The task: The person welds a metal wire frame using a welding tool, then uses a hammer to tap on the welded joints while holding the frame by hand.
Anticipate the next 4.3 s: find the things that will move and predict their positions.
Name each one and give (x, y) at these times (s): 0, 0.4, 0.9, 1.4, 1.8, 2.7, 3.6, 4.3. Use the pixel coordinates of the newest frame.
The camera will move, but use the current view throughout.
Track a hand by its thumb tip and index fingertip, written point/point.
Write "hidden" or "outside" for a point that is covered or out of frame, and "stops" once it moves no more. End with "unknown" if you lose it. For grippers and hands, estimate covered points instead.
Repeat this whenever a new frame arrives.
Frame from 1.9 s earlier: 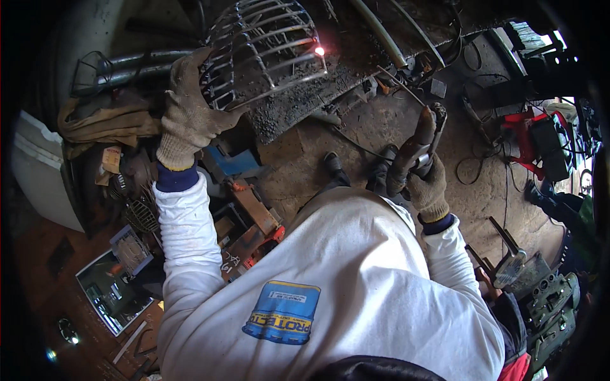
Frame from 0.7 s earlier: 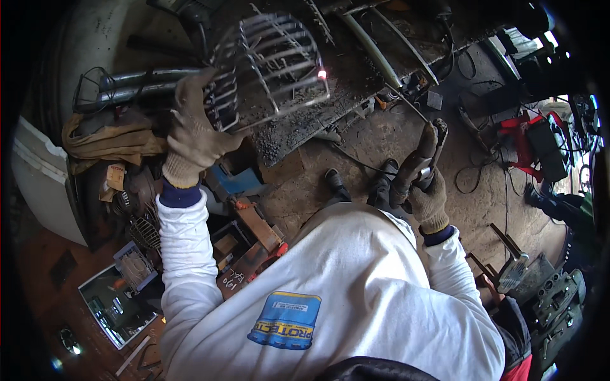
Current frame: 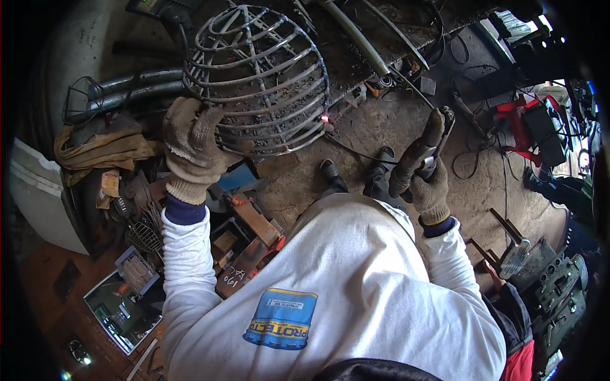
curved metal wire frame: (257, 81) (250, 81) (242, 82) (241, 86) (242, 91) (251, 111) (196, 109) (232, 97)
welding electrode holder with rod and cable: (425, 150) (425, 149) (424, 150) (424, 149) (426, 150) (418, 148) (471, 143) (462, 144)
left hand: (251, 137)/(221, 104) (245, 138)/(215, 107) (244, 141)/(217, 117) (245, 147)/(215, 130) (246, 146)/(220, 131) (237, 156)/(236, 146) (130, 119)/(145, 106) (180, 64)/(194, 65)
right hand: (408, 174)/(411, 155) (408, 175)/(411, 156) (411, 173)/(415, 155) (413, 172)/(415, 152) (415, 174)/(415, 154) (405, 172)/(407, 153) (457, 162)/(459, 142) (451, 163)/(452, 145)

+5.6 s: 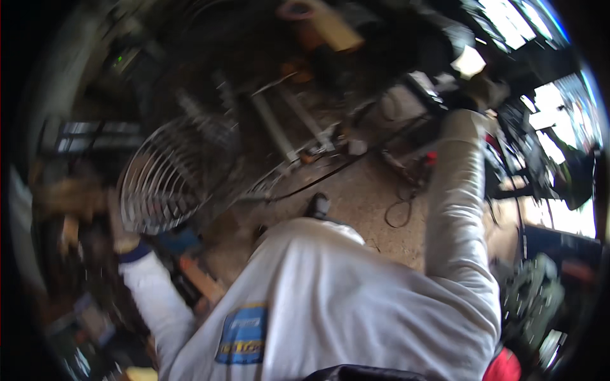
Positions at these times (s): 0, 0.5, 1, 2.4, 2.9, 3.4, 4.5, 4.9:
curved metal wire frame: (176, 176) (186, 163) (193, 154) (184, 179) (185, 183) (186, 176) (198, 168) (193, 175)
welding electrode holder with rod and cable: (469, 97) (465, 70) (451, 78) hidden hidden hidden hidden hidden
hammer with metal handle: (274, 126) (274, 126) (274, 126) (274, 126) (274, 126) (274, 126) (273, 103) (249, 95)
left hand: (119, 184)/(138, 162) (109, 188)/(137, 157) (132, 187)/(127, 170) (151, 210)/(134, 187) (142, 205)/(136, 189) (136, 199)/(115, 161) (165, 168)/(157, 142) (171, 169)/(156, 141)
right hand: (486, 63)/(493, 78) (463, 55)/(477, 73) (423, 85)/(429, 81) (197, 135)/(214, 121) (200, 161)/(194, 153) (221, 133)/(226, 135) (283, 128)/(284, 114) (268, 110)/(261, 112)

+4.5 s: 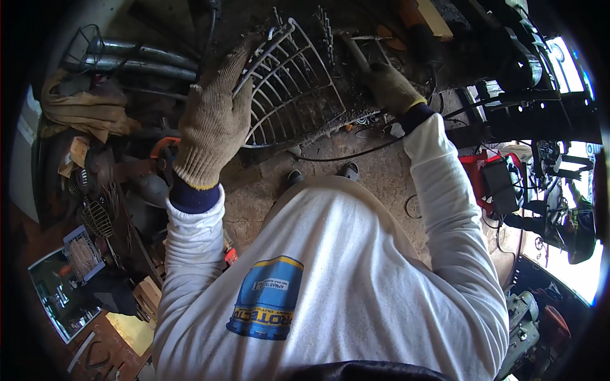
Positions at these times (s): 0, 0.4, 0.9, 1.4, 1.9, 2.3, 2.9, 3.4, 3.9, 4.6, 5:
curved metal wire frame: (291, 90) (287, 94) (286, 103) (292, 96) (289, 96) (303, 94) (351, 71) (314, 87) (315, 82) (316, 88) (318, 88)
hammer with metal handle: (360, 57) (358, 38) (371, 125) (365, 138) (372, 137) (348, 132) (366, 132) (339, 125) (341, 118) (370, 111) (368, 101)
left hand: (247, 79)/(245, 47) (259, 80)/(249, 43) (287, 65)/(278, 14) (261, 75)/(270, 27) (256, 72)/(274, 39) (265, 89)/(274, 61) (281, 94)/(314, 60) (277, 88)/(282, 59) (273, 93)/(277, 67) (276, 98)/(271, 86) (273, 96)/(267, 86)
right hand: (364, 84)/(366, 72) (375, 60)/(359, 60) (371, 160)/(372, 143) (357, 166)/(368, 142) (361, 166)/(371, 143) (350, 163)/(357, 138) (351, 157)/(362, 130) (344, 154)/(354, 132) (341, 150)/(352, 133) (354, 139)/(369, 125) (353, 137)/(366, 128)

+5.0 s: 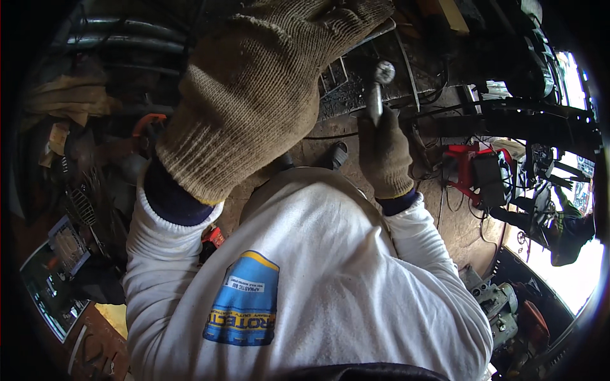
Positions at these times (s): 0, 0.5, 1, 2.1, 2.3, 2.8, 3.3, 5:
curved metal wire frame: (335, 72) (340, 63) (336, 66) (341, 61) (343, 64) (339, 63) (336, 72) (291, 69)
hammer with metal handle: (377, 88) (356, 96) (349, 102) (371, 108) (354, 96) (352, 96) (337, 112) (328, 113)
left hand: (278, 77)/(274, 64) (285, 74)/(276, 64) (285, 78)/(278, 69) (289, 73)/(286, 61) (298, 75)/(299, 59) (291, 70)/(291, 53) (289, 62)/(300, 45) (232, 78)/(231, 63)
right hand: (357, 124)/(371, 115) (358, 125)/(371, 116) (347, 137)/(361, 124) (347, 137)/(363, 117) (349, 135)/(364, 120) (347, 136)/(362, 116) (337, 147)/(350, 134) (322, 158)/(332, 137)

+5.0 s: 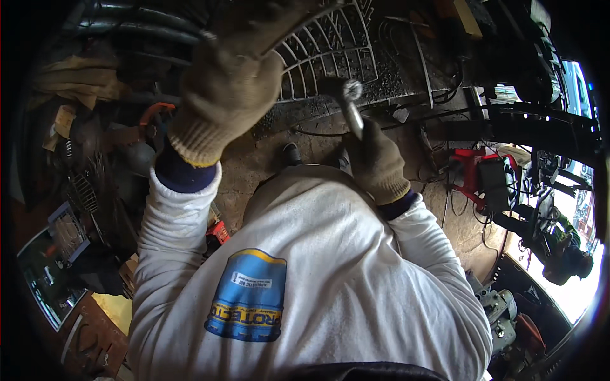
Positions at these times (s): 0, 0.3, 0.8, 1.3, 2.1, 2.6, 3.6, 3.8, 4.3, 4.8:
curved metal wire frame: (324, 52) (320, 56) (317, 53) (320, 52) (292, 54) (299, 60) (300, 59) (301, 60) (285, 60) (308, 56)
hammer with metal handle: (350, 103) (354, 108) (331, 107) (326, 110) (338, 97) (345, 111) (325, 112) (335, 111) (450, 90) (394, 34)
left hand: (264, 55)/(264, 40) (258, 60)/(261, 37) (266, 51)/(268, 17) (258, 58)/(267, 26) (228, 57)/(213, 22) (237, 70)/(229, 37) (235, 73)/(226, 44) (234, 75)/(223, 48) (222, 82)/(206, 59) (243, 87)/(230, 54)
right hand: (342, 147)/(353, 127) (348, 138)/(362, 124) (339, 135)/(353, 125) (337, 144)/(351, 134) (337, 137)/(351, 128) (341, 145)/(357, 132) (333, 146)/(349, 138) (332, 145)/(345, 136) (411, 114)/(420, 107) (399, 51)/(406, 46)

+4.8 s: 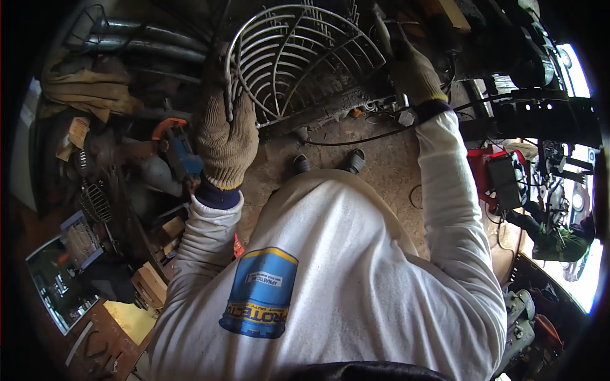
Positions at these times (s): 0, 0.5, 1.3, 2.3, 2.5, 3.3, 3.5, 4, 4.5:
curved metal wire frame: (300, 62) (292, 64) (274, 64) (250, 63) (234, 84) (301, 80) (306, 86) (313, 81) (305, 87)
welding electrode holder with rod and cable: hidden hidden hidden hidden hidden (512, 90) (526, 92) (545, 115) (503, 149)
hammer with metal handle: (383, 36) (382, 53) stops
left hand: (244, 94)/(231, 65) (242, 97)/(214, 75) (204, 72)/(194, 52) (218, 82)/(228, 78) (174, 94)/(175, 76) (237, 70)/(218, 35) (248, 63)/(230, 30) (253, 63)/(241, 24) (238, 76)/(232, 42)
right hand: (390, 53)/(397, 48) (405, 82)/(404, 70) (415, 124)/(420, 111) (428, 137)/(432, 123) (439, 134)/(445, 123) (507, 77)/(512, 90) (512, 76)/(515, 89) (538, 105)/(538, 102) (503, 157)/(502, 143)

